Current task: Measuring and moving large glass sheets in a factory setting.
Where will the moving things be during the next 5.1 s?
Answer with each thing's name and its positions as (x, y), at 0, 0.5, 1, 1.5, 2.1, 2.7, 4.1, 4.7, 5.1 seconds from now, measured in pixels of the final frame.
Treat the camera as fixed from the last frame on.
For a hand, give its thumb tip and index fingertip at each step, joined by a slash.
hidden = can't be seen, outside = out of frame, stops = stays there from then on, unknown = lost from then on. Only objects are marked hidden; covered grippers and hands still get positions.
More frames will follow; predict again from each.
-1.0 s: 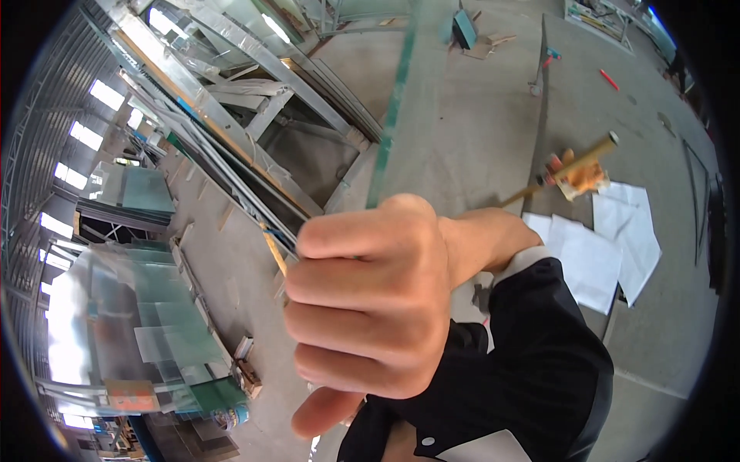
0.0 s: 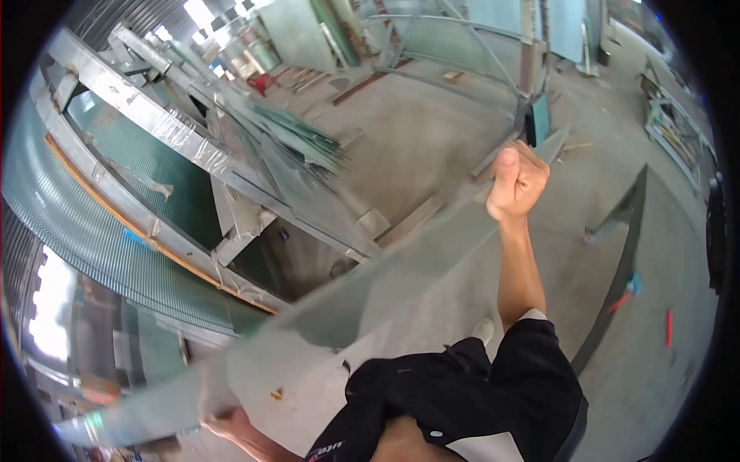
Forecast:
long frosted glass sheet: (353, 318) (445, 170) (454, 107) (423, 71) (375, 60) (339, 62) (322, 110) stops
left hand: (203, 404)/(204, 393) (236, 341)/(238, 320) (373, 223)/(385, 220) (422, 149)/(428, 155) (393, 111)/(398, 112) (367, 98)/(368, 95) (343, 136)/(338, 133) (326, 103)/(330, 108) (332, 110)/(335, 113)
right hand: (494, 145)/(500, 173) (519, 62)/(519, 83) (475, 19)/(471, 33) (417, 4)/(420, 11) (353, 15)/(351, 17) (315, 37)/(309, 34) (304, 96)/(303, 95) (306, 96)/(303, 97) (310, 97)/(315, 99)

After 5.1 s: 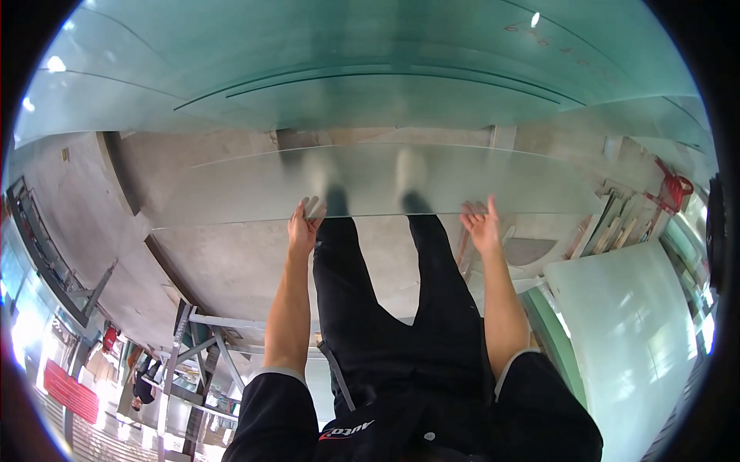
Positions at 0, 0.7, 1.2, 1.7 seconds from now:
long frosted glass sheet: (379, 181) (384, 152) (392, 132) (352, 103)
left hand: (302, 202)/(311, 197) (293, 160)/(303, 159) (287, 138)/(302, 140) (320, 243)/(326, 244)
right hand: (492, 203)/(481, 205) (490, 170)/(488, 171) (493, 141)/(490, 143) (504, 106)/(493, 118)

